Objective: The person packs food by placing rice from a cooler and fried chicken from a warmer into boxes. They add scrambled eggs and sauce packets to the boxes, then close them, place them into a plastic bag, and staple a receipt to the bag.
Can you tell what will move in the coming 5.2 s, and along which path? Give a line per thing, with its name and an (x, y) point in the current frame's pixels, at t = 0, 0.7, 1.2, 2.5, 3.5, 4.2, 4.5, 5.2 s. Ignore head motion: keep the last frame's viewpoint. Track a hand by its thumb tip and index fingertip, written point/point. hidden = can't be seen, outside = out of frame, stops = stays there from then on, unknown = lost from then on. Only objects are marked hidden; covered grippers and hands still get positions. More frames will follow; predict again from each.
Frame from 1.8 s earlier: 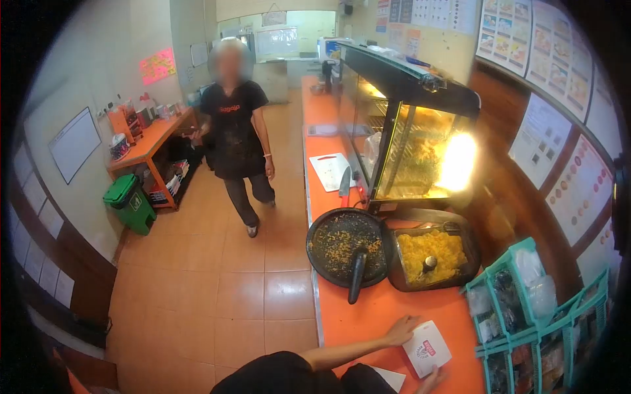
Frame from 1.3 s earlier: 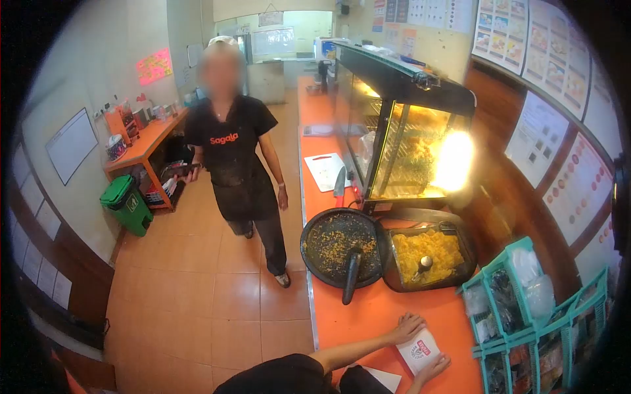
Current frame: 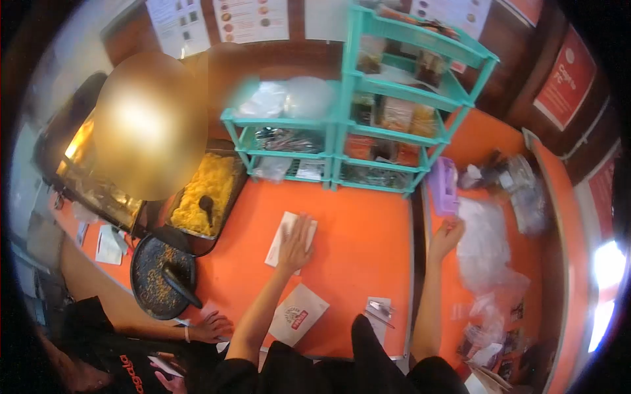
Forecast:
white and red food box: (291, 242) (290, 240) (340, 249) (322, 245) stops
clear plastic carrier bag: hidden hidden hidden (527, 271) (286, 388) outside outside outside
left hand: (314, 246)/(311, 220) (310, 247)/(305, 218) (366, 259)/(366, 226) (480, 293)/(485, 299) (288, 350)/(317, 361) outside outside outside
right hand: (444, 217)/(447, 217) (456, 211)/(456, 211) (362, 251)/(369, 248) (551, 282)/(556, 273) outside outside outside outside

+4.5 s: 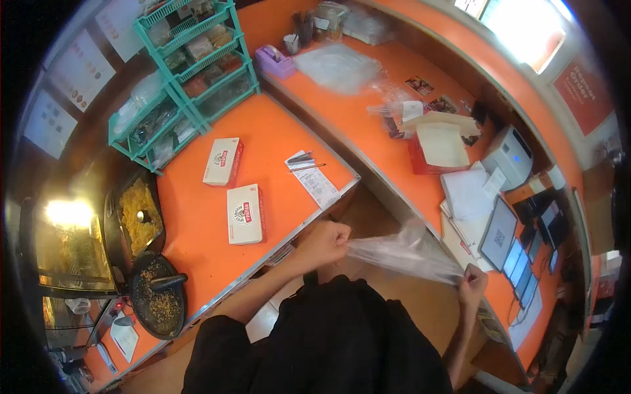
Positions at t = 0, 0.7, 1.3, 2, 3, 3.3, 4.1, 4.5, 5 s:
clear plastic carrier bag: (404, 255) (391, 262) (375, 252) (337, 217) (208, 212) (204, 210) (196, 203) stops
bundle of thin translucent plastic gloves: (127, 114) (127, 114) (127, 114) (127, 114) (123, 118) (115, 104) (112, 100) (109, 105) (115, 104)
left hand: (353, 249)/(351, 249) (332, 261)/(330, 247) (346, 243)/(346, 221) (291, 219)/(301, 192) (202, 242)/(193, 242) (201, 244)/(188, 235) (160, 194)/(152, 189) (105, 110)/(105, 111) (124, 101)/(118, 101)
right hand: (452, 275)/(456, 281) (449, 241)/(450, 246) (419, 261)/(423, 237) (363, 221)/(366, 213) (125, 106)/(125, 102) (116, 83)/(116, 81) (110, 84)/(111, 82) (113, 83)/(111, 85) (139, 45)/(139, 41)

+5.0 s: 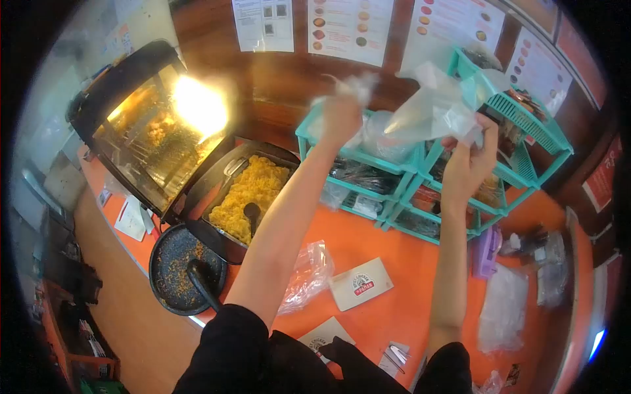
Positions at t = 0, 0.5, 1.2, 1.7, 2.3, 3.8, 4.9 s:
white and red food box: (361, 284) (361, 284) (380, 273) (298, 293) (316, 294) (307, 290) (307, 290)
clear plastic carrier bag: (305, 278) (296, 277) (308, 297) (310, 287) (309, 290) stops
bundle of thin translucent plastic gloves: (347, 98) (346, 118) stops
single thin translucent plastic glove: (442, 103) (287, 279) hidden hidden hidden hidden hidden
white label backing strip: hidden hidden hidden hidden hidden outside (270, 351)
left hand: (360, 117)/(354, 104) (257, 289)/(259, 277) (267, 307)/(273, 288) (285, 314)/(284, 282) (302, 315)/(303, 303) outside (260, 343)/(269, 339)
right hand: (464, 125)/(468, 118) (287, 297)/(285, 288) (376, 299)/(376, 251) (304, 310)/(295, 274) outside outside (318, 358)/(322, 354)

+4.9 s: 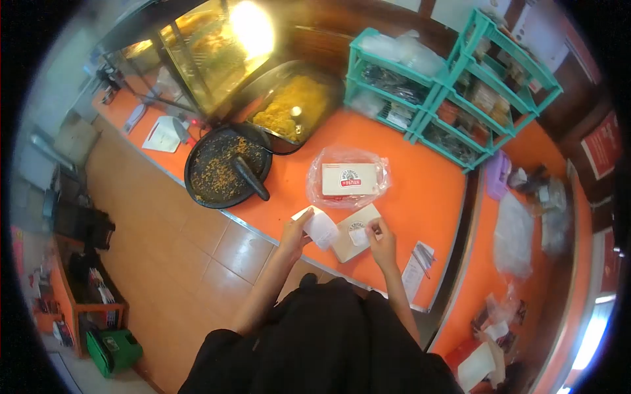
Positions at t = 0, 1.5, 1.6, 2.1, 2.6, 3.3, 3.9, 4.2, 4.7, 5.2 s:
white and red food box: (349, 180) (349, 180) (349, 180) (349, 180) (349, 180) (354, 183) (360, 185) (385, 196) hidden hidden
white and red food box: (357, 232) (357, 232) (357, 232) (357, 232) (348, 231) (349, 172) (361, 168) (379, 175) (394, 237) (356, 238)
clear plastic carrier bag: (348, 178) (348, 178) (348, 178) (348, 178) (348, 178) (350, 184) (367, 154) (388, 165) (409, 234) (351, 232)
white label backing strip: (317, 226) (313, 215) (297, 212) (287, 202) stops
small white printed sticker: hidden (327, 219) (332, 208) (348, 176) (349, 175) hidden hidden hidden hidden hidden
left hand: (311, 210)/(317, 212) (314, 207)/(310, 204) (298, 203)/(293, 202) (304, 206)/(285, 200) (328, 192)/(322, 162) (330, 199)/(323, 157) (315, 154)/(321, 137) (333, 127)/(345, 121) (391, 202)/(394, 212) (307, 243)/(318, 197)
right hand: (362, 233)/(365, 229) (336, 217)/(336, 214) (340, 200)/(344, 196) (355, 180)/(360, 162) (349, 248)/(323, 207) (344, 191)/(323, 154) (413, 152)/(409, 154) (416, 147)/(410, 140) (394, 246)/(417, 213) (351, 239)/(354, 224)

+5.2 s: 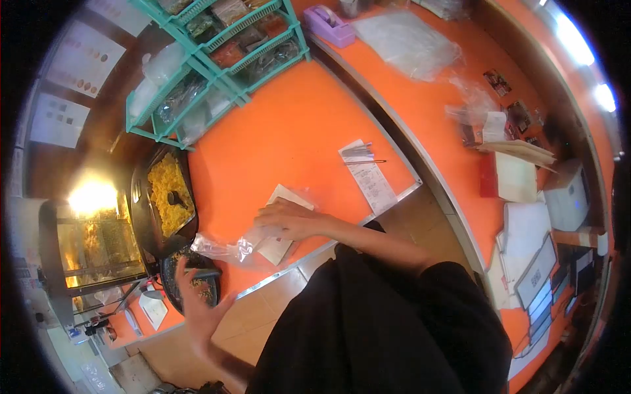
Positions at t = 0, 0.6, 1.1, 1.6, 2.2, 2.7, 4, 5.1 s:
white and red food box: (282, 226) (293, 217) (246, 214) (274, 197) (275, 179) (275, 172) (286, 181) (296, 189)
clear plastic carrier bag: (264, 234) (280, 225) (242, 222) (270, 203) (269, 179) (267, 175) (282, 175) (286, 179)
left hand: (240, 289)/(207, 258) (284, 218)/(272, 208) (198, 208)/(216, 202) (254, 191)/(254, 184) (265, 181)/(269, 180) (265, 172)/(271, 172) (273, 172)/(272, 165) (273, 175)/(267, 176)
right hand: (273, 236)/(259, 227) (252, 239)/(244, 233) (288, 215)/(275, 181) (295, 169)/(292, 181) outside outside (287, 157)/(285, 153) (274, 163)/(274, 163)

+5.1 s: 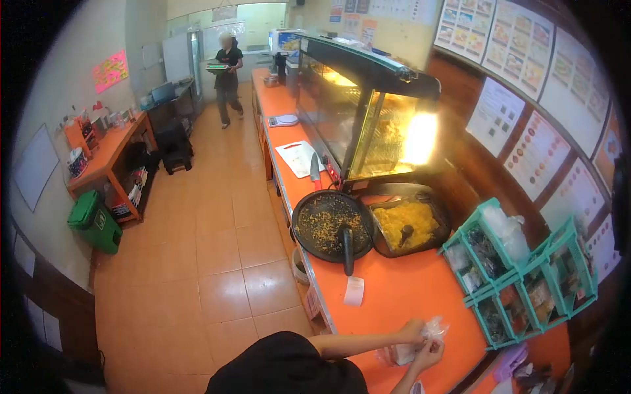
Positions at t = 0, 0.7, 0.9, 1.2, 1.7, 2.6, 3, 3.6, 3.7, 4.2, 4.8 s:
white and red food box: hidden hidden hidden hidden hidden (413, 338) (413, 338) (413, 338) (414, 339) (421, 344) (430, 350)
white and red food box: (402, 351) (404, 350) (405, 351) (403, 353) (421, 339) (429, 326) (429, 326) (429, 326) (429, 326) (429, 326) (435, 329)
clear plastic carrier bag: (412, 344) (414, 344) (414, 344) (412, 345) (424, 335) (429, 322) (429, 322) (429, 322) (429, 322) (429, 322) (438, 330)
long white paper receipt: outside outside outside outside outside outside outside outside (389, 389) (410, 314) (412, 314)
strip of clear adhesive tape: hidden hidden hidden hidden hidden (491, 393) (490, 390) outside (401, 386) (413, 317) hidden
left hand: (424, 339)/(422, 333) (425, 340)/(421, 334) (423, 343)/(420, 336) (424, 345)/(425, 338) (435, 333)/(436, 327) (511, 375)/(505, 376) (496, 374)/(493, 371) (400, 379)/(402, 376) (401, 371)/(402, 367) (414, 295)/(413, 296) (425, 308)/(427, 324)
right hand: (431, 340)/(432, 341) (426, 344)/(429, 342) (429, 345)/(432, 343) (426, 349)/(428, 346) (462, 368)/(461, 369) outside outside outside outside (411, 335)/(408, 342) (421, 345)/(426, 350)

